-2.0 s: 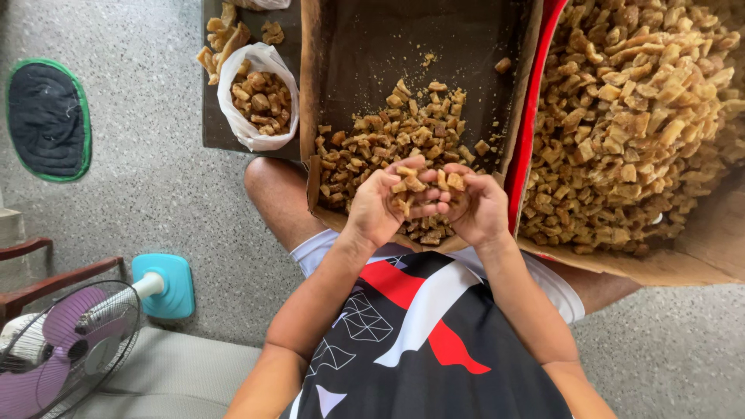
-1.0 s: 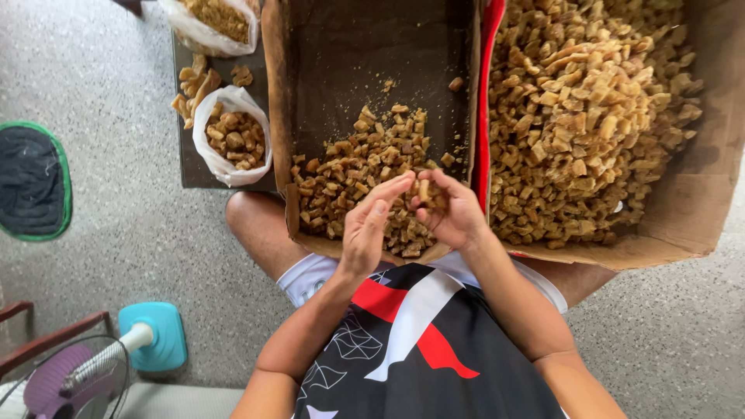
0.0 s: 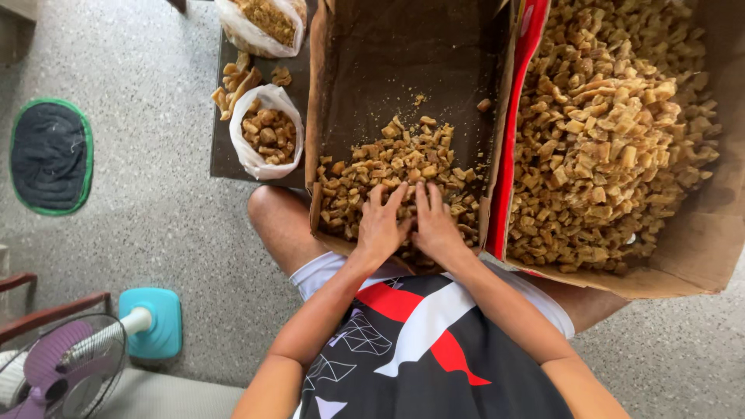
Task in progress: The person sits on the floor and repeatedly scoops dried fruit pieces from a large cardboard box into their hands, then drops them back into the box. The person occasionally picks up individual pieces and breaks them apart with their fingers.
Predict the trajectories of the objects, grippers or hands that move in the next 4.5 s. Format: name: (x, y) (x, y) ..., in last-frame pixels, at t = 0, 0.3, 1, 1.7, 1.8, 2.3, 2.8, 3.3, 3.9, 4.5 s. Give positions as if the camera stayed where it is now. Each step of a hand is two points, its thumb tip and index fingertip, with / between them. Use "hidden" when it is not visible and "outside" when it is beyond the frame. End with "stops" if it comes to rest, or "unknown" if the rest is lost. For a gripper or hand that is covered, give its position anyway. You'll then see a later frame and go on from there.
handful of dried fruit pieces: (407, 209) (409, 204) (417, 201) (421, 200) (421, 200) (429, 203) (436, 216) (673, 127) hidden hidden
handful of dried fruit pieces: hidden hidden hidden hidden hidden hidden hidden hidden (397, 188) (415, 197)
left hand: (408, 222)/(404, 183) (403, 191)/(403, 184) (384, 184)/(398, 181) (378, 183)/(396, 173) (379, 186)/(395, 171) (376, 179)/(392, 166) (434, 227)/(453, 210) (373, 186)/(374, 170) (380, 193)/(380, 173) (377, 180)/(394, 169)
right hand: (414, 231)/(418, 182) (406, 216)/(410, 190) (455, 171)/(428, 178) (466, 176)/(448, 176) (462, 178)/(442, 172) (452, 181)/(428, 171) (448, 182)/(427, 182) (665, 120)/(694, 94) (395, 194)/(402, 149) (448, 170)/(418, 177)

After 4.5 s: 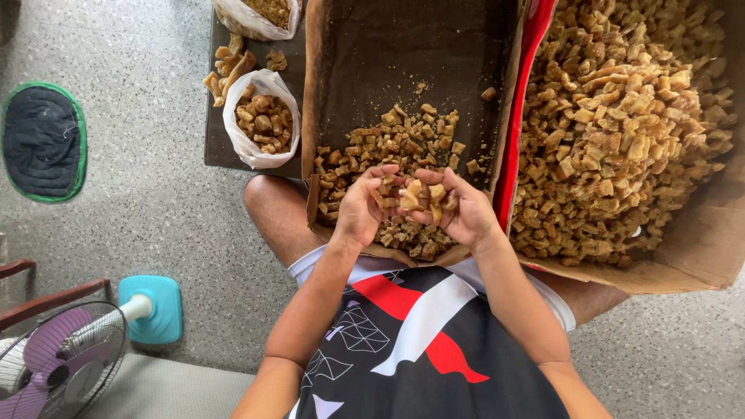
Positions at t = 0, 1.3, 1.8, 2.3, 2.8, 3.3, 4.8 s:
handful of dried fruit pieces: (416, 197) (421, 215) (427, 206) (439, 209) (429, 204) (432, 208) (650, 133)
pale dried fruit piece: hidden hidden hidden (437, 205) (417, 190) (415, 188) (394, 164)
left hand: (376, 179)/(394, 167) (415, 202)/(414, 201) (390, 185)/(401, 188) (436, 208)/(431, 194) (410, 189)/(415, 184) (406, 186)/(419, 188) (380, 166)/(393, 164)
right hand: (451, 168)/(419, 175) (429, 210)/(426, 201) (468, 183)/(439, 179) (455, 186)/(429, 178) (435, 205)/(430, 189) (456, 192)/(443, 187) (669, 125)/(665, 113)

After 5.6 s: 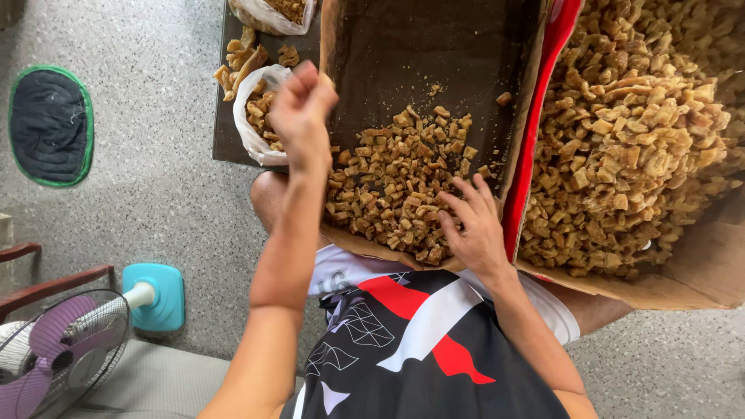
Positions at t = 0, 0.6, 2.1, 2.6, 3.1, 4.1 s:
left hand: (325, 83)/(316, 73) (388, 179)/(385, 165) (397, 183)/(422, 183) (398, 185)/(421, 182) (401, 188)/(423, 180) (455, 221)/(465, 199)
right hand: (442, 216)/(444, 195) (431, 232)/(446, 183) (495, 184)/(474, 184) (489, 188)/(471, 180) (483, 196)/(465, 189) (453, 185)/(435, 190)

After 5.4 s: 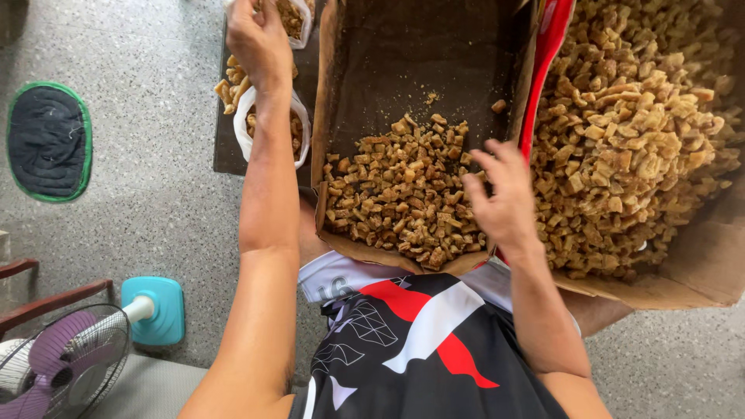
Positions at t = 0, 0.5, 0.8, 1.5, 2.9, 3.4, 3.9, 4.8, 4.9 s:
handful of dried fruit pieces: hidden hidden hidden (424, 217) (437, 214) (438, 209) (436, 206) (436, 217) (436, 216)
left hand: outside (386, 206)/(391, 181) (383, 233)/(371, 188) (408, 197)/(410, 198) (414, 189)/(426, 190) (401, 199)/(413, 188) (398, 200)/(422, 175) (427, 207)/(434, 204) (425, 208)/(434, 206)
right hand: (468, 180)/(477, 155) (398, 220)/(393, 189) (428, 266)/(445, 201) (441, 199)/(430, 189) (463, 194)/(436, 194) (481, 192)/(450, 182) (489, 186)/(466, 177) (468, 194)/(447, 197) (467, 195)/(446, 198)

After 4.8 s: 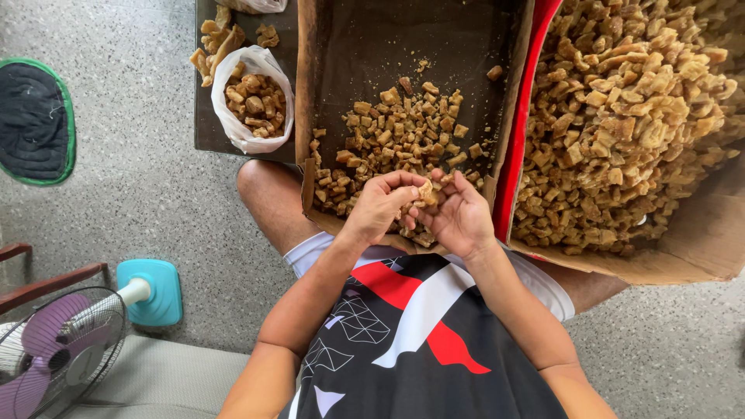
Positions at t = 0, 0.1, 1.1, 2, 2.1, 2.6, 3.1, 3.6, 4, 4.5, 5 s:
handful of dried fruit pieces: (427, 197) (428, 196) (448, 204) hidden hidden hidden hidden hidden hidden hidden hidden
handful of dried fruit pieces: hidden hidden hidden hidden (398, 164) (407, 187) (424, 199) (427, 201) (437, 199) (421, 202) (403, 194)
left hand: (417, 187)/(425, 183) (416, 188)/(425, 185) (455, 226)/(460, 205) (394, 173)/(388, 149) (389, 160)/(388, 143) (371, 165)/(386, 154) (373, 170)/(397, 168) (393, 185)/(404, 180) (434, 224)/(429, 208) (386, 181)/(410, 187) (382, 177)/(394, 171)
right hand: (461, 172)/(439, 176) (461, 173)/(437, 177) (469, 165)/(448, 169) (408, 210)/(417, 148) (398, 194)/(404, 142) (451, 166)/(427, 166) (468, 169)/(442, 159) (483, 164)/(448, 156) (472, 166)/(434, 159) (479, 169)/(443, 160) (437, 193)/(431, 189)

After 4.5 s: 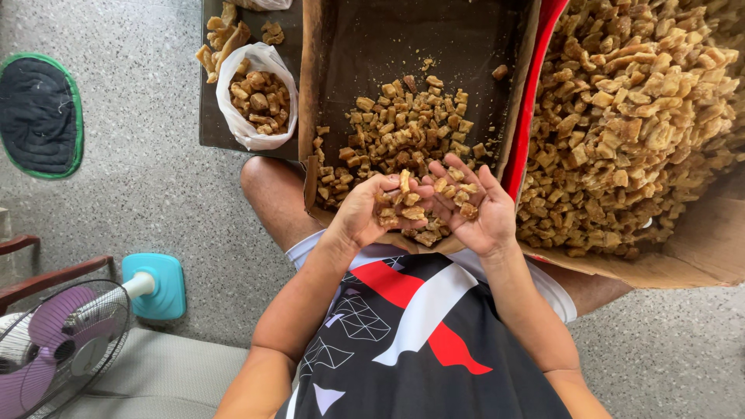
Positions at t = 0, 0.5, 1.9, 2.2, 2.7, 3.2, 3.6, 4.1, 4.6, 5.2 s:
handful of dried fruit pieces: (427, 200) (410, 191) (446, 209) (671, 97) hidden hidden hidden hidden hidden hidden
handful of dried fruit pieces: hidden hidden hidden hidden hidden (410, 184) (417, 190) (426, 192) (424, 193) (425, 198)
left hand: (393, 178)/(417, 185) (389, 174)/(401, 168) (443, 212)/(451, 200) (391, 174)/(394, 165) (402, 161)/(398, 129) (410, 185)/(402, 169) (386, 160)/(399, 161) (372, 161)/(398, 156) (378, 159)/(410, 155) (394, 169)/(418, 166)
right hand: (487, 167)/(451, 158) (444, 191)/(437, 187) (462, 173)/(449, 173) (721, 60)/(721, 56) (435, 204)/(455, 138) (415, 205)/(418, 171) (452, 169)/(434, 167) (480, 169)/(446, 157) (463, 182)/(445, 163) (457, 189)/(440, 167)

